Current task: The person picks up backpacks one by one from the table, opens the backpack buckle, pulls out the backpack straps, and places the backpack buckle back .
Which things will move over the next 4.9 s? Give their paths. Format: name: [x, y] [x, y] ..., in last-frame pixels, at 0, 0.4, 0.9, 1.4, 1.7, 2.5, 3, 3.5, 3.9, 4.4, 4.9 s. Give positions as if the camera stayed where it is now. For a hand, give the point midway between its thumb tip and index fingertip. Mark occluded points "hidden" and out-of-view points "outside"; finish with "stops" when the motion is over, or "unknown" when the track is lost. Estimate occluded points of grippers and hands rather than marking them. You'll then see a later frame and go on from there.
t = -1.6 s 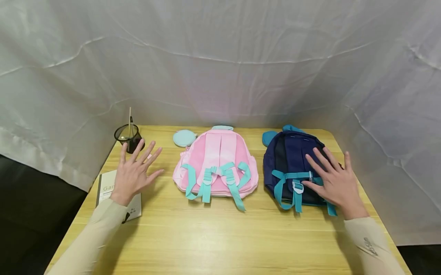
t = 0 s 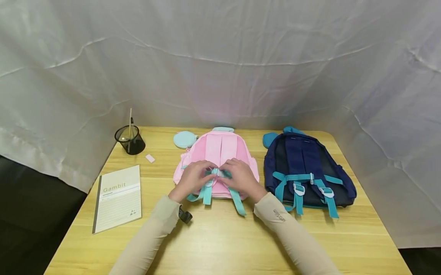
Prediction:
right hand: [219, 175] [220, 174] [221, 173] [221, 174] [222, 175] [222, 175] [223, 175] [224, 175] [225, 174] stops

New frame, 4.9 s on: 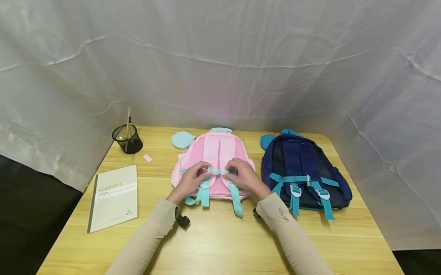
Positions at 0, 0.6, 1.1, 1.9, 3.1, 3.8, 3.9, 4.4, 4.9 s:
right hand: [226, 173] [227, 172] [228, 171] [230, 174] [226, 173] [214, 172] stops

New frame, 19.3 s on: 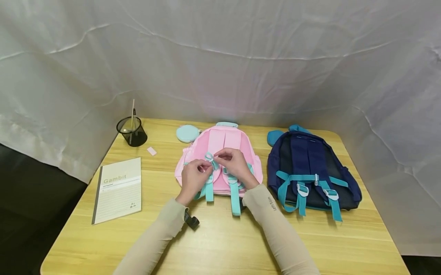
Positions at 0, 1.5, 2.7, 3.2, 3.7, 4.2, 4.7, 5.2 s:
left hand: [213, 166] [215, 167] [214, 165] [215, 169] [212, 160] stops

